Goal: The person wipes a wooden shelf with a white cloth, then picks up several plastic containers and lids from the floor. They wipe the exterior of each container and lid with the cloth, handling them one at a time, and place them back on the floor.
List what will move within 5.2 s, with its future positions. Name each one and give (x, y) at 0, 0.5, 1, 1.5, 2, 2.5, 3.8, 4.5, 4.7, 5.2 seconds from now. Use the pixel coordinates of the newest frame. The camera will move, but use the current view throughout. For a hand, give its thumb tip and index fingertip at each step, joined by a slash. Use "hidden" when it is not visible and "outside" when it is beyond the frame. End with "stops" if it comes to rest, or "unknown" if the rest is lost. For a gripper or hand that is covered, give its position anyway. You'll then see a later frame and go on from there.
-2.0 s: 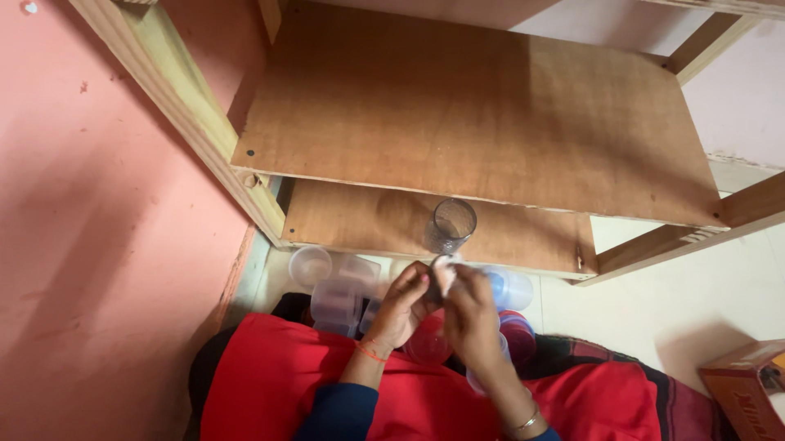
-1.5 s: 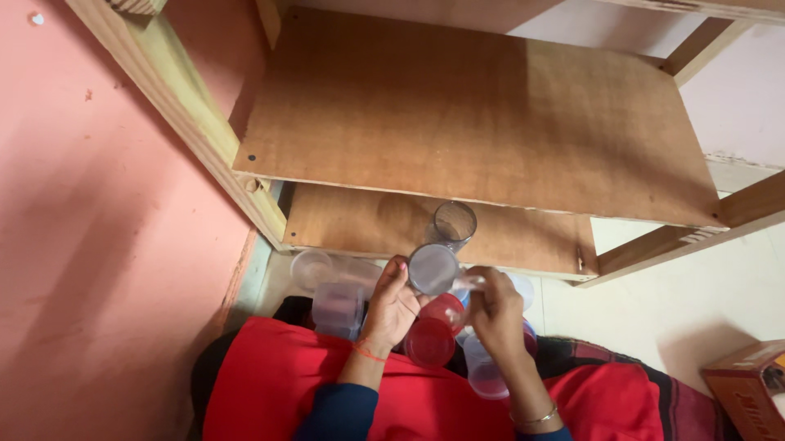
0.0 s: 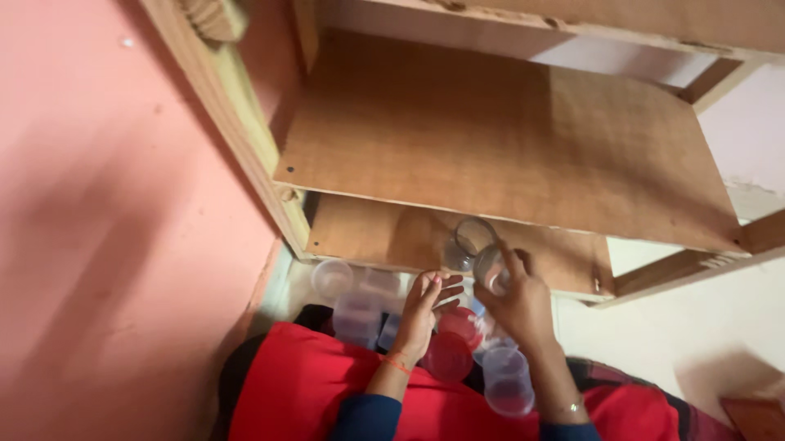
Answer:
clear textured jar: (467, 245) (467, 245) (445, 290) (445, 289) (438, 285) (445, 291) (448, 293) (448, 292) (442, 289) (450, 292)
dark grey jar lid: (491, 268) (464, 240) (476, 302) (479, 300) (472, 293) (480, 302) (482, 304) (482, 304) (494, 303) (485, 305)
white cloth: (494, 321) (473, 275) (485, 347) (500, 354) (510, 331) (496, 347) (491, 352) (494, 346) (491, 358) (492, 355)
left hand: (435, 278)/(446, 277) (421, 271)/(421, 263) (421, 271)/(426, 256) (421, 276)/(423, 255) (412, 270)/(417, 253) (421, 275)/(426, 256) (424, 275)/(428, 258) (425, 279)/(427, 258) (417, 274)/(420, 257) (427, 278)/(428, 258)
right hand: (476, 285)/(502, 238) (455, 262)/(475, 215) (462, 331)/(484, 278) (472, 339)/(487, 273) (526, 295)/(514, 279) (473, 333)/(489, 279) (475, 331)/(488, 289) (475, 333)/(490, 287) (485, 327)/(495, 290) (476, 331)/(492, 288)

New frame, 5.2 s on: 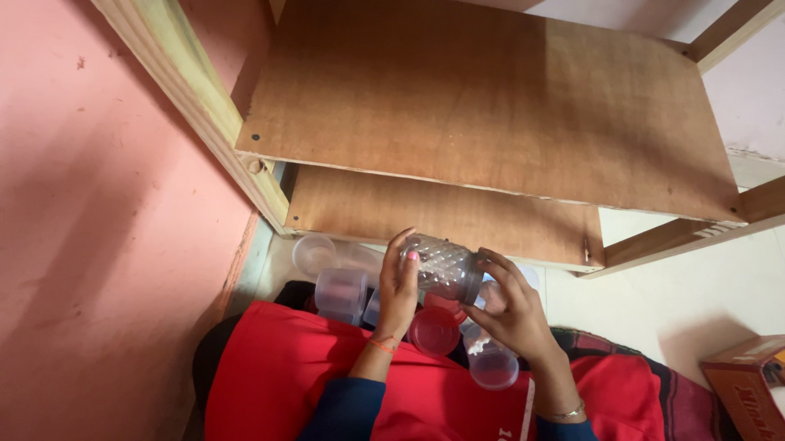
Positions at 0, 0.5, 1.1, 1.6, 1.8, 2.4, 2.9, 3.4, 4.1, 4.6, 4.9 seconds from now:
clear textured jar: (438, 267) (436, 266) (437, 269) (438, 269) (432, 263) (439, 268) (440, 269) (437, 269) (441, 270) (436, 269) (454, 264)
dark grey jar lid: (473, 279) (471, 281) (471, 284) (474, 282) (483, 278) (473, 283) (475, 282) (470, 286) (480, 283) (474, 284) (495, 275)
white cloth: (481, 331) (485, 325) (480, 326) (472, 323) (483, 320) (482, 323) (485, 329) (479, 321) (486, 335) (486, 330) (497, 336)
left hand: (413, 253)/(415, 232) (415, 258)/(414, 232) (413, 259)/(413, 232) (411, 255)/(412, 232) (403, 250)/(405, 228) (416, 258)/(414, 233) (420, 263)/(416, 233) (415, 257)/(414, 233) (427, 268)/(420, 234) (418, 261)/(415, 233) (435, 279)/(424, 231)
right hand: (465, 307)/(481, 262) (462, 311)/(483, 257) (461, 313)/(478, 265) (469, 305)/(479, 271) (468, 302)/(491, 264) (462, 311)/(482, 259) (464, 312)/(484, 257) (461, 315)/(481, 262) (464, 308)/(479, 256) (464, 315)/(484, 256) (484, 293)/(495, 251)

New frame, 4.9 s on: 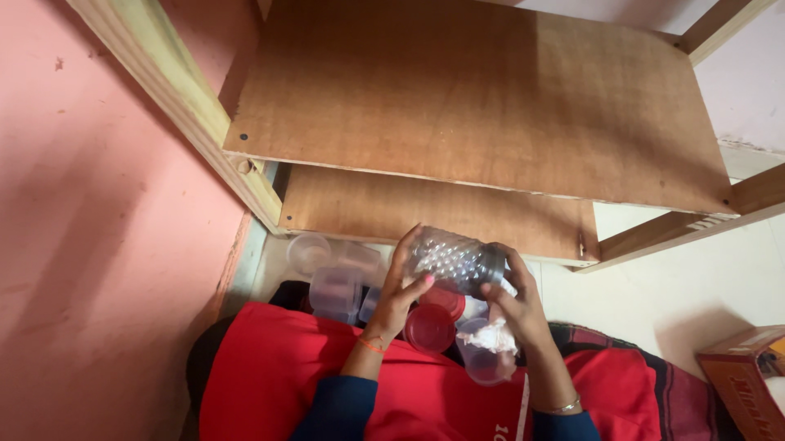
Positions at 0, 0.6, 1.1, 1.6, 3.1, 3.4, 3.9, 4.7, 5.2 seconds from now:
clear textured jar: (449, 260) (441, 263) (441, 259) (441, 262) (448, 281) (415, 263) (413, 259) (429, 273) (434, 284)
dark grey jar lid: (491, 271) (484, 277) (482, 271) (482, 275) hidden (440, 258) (438, 254) (455, 279) (467, 297)
white cloth: (493, 331) (488, 335) (493, 337) (485, 333) (467, 292) (455, 274) (458, 274) (459, 278) (482, 275)
left hand: (430, 276)/(419, 227) (434, 274)/(418, 227) (433, 270)/(416, 225) (432, 274)/(417, 228) (430, 260)/(435, 254) (387, 247)/(402, 242) (383, 245)/(394, 239) (406, 250)/(415, 246) (432, 272)/(424, 246)
right hand: (480, 289)/(490, 247) (475, 296)/(484, 254) (472, 305)/(485, 246) (468, 298)/(479, 251) (486, 279)/(497, 252) (464, 289)/(454, 261) (471, 294)/(459, 267) (468, 291)/(465, 261) (482, 271)/(469, 264)

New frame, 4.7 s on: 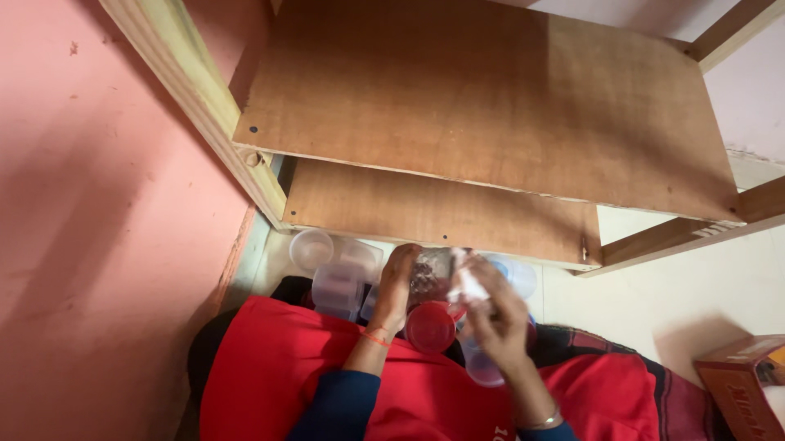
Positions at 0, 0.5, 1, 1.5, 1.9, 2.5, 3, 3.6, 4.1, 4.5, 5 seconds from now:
clear textured jar: (433, 274) (438, 285) (452, 285) (434, 282) (448, 281) (443, 272) (451, 268) (452, 279) (455, 286) (442, 268) (451, 273)
dark grey jar lid: (459, 280) (471, 299) (481, 291) (478, 291) (476, 292) (485, 281) (492, 271) (484, 255) (471, 254) (444, 244) (455, 250)
white cloth: (464, 279) (486, 277) (491, 309) (462, 304) (487, 304) (476, 305) (496, 310) (490, 299) (507, 283) (475, 277) (491, 282)
left hand: (411, 250)/(419, 247) (436, 272)/(429, 246) (457, 301)/(439, 259) (420, 253)/(427, 249) (451, 283)/(436, 244) (424, 266)/(431, 235) (454, 299)/(433, 235) (438, 280)/(448, 246) (463, 309)/(449, 249) (456, 293)/(437, 247) (460, 303)/(444, 247)
right hand: (473, 293)/(471, 263) (487, 274)/(473, 266) (486, 277)/(461, 280) (440, 324)/(463, 267) (487, 271)/(463, 275) (442, 317)/(477, 284) (509, 268)/(477, 259) (496, 283)/(497, 253) (495, 273)/(492, 275) (467, 299)/(481, 263) (504, 277)/(475, 269)

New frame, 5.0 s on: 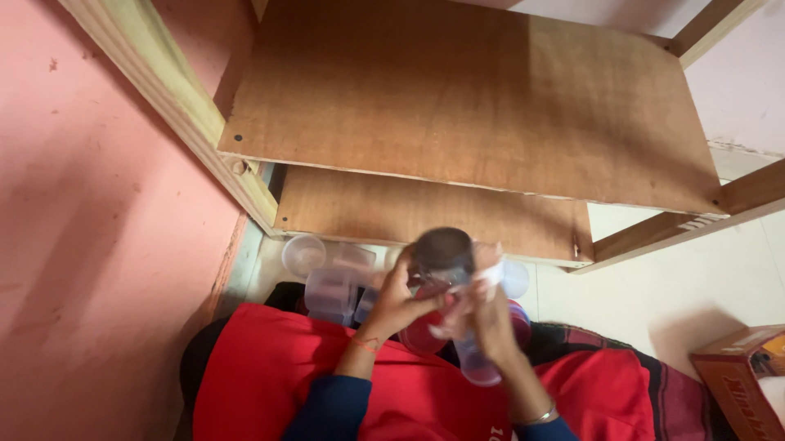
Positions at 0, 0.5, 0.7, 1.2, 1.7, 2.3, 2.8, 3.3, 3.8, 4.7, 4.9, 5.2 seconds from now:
clear textured jar: (440, 272) (464, 314) (461, 308) (452, 282) (733, 210) (711, 178) stops
dark grey jar lid: (443, 249) (465, 277) (465, 272) (466, 259) outside (757, 147) stops
white cloth: (481, 279) (496, 294) (499, 270) (489, 301) (745, 244) (731, 240) (497, 288) (475, 284) (438, 270) (434, 291) (414, 280) (412, 301)
translucent plastic container: (514, 278) (514, 278) (514, 278) (514, 278) (514, 278) (514, 278) (497, 274) (441, 252) (413, 267) (429, 271) (424, 275) (418, 282)
left hand: (450, 302)/(432, 247) (451, 333)/(456, 270) (449, 323)/(452, 264) (455, 312)/(433, 232) (460, 303)/(439, 245) (422, 286)/(408, 284) (424, 286)/(412, 282) (413, 260)/(420, 242) (391, 259)/(412, 244) (414, 266)/(418, 239) (396, 259)/(418, 238) (408, 262)/(414, 241)
right hand: (493, 274)/(465, 267) (504, 264)/(470, 273) (494, 272)/(489, 257) (461, 311)/(491, 255) (704, 234)/outside (698, 234)/outside (508, 289)/(496, 261) (463, 299)/(467, 271) (421, 305)/(443, 251) (426, 324)/(415, 291) (435, 316)/(417, 289) (402, 342)/(392, 302)

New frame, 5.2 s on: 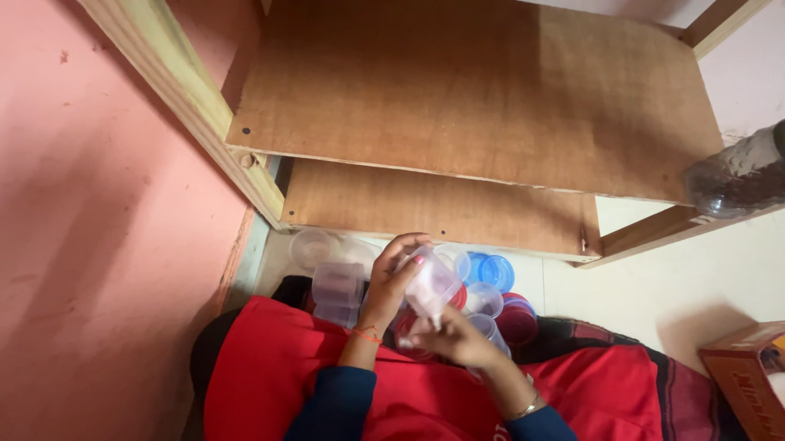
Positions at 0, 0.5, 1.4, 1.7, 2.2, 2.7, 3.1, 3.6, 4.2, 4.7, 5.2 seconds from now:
white cloth: (423, 298) (498, 266) (507, 292) (450, 257) (476, 275) (473, 290) (457, 268) (469, 281) (489, 299) (486, 293) (459, 253)
translucent plastic container: (430, 278) (453, 270) (482, 293) (443, 263) (459, 268) (455, 275) (452, 261) (443, 273) (466, 280) (468, 267) (453, 258)
left hand: (420, 258)/(426, 237) (433, 274)/(440, 236) (462, 311)/(449, 300) (436, 268)/(430, 264) (440, 266)/(445, 267) (439, 279)/(426, 286) (441, 272)/(437, 270) (422, 256)/(424, 249) (449, 286)/(438, 281) (430, 265)/(437, 248) (442, 266)/(442, 263)
right hand: (413, 338)/(403, 298) (485, 276)/(481, 261) (505, 273)/(485, 265) (438, 286)/(461, 246) (463, 282)/(480, 238) (459, 295)/(469, 247) (442, 293)/(476, 244) (453, 290)/(482, 242) (499, 263)/(471, 253) (482, 278)/(492, 240) (442, 287)/(467, 244)

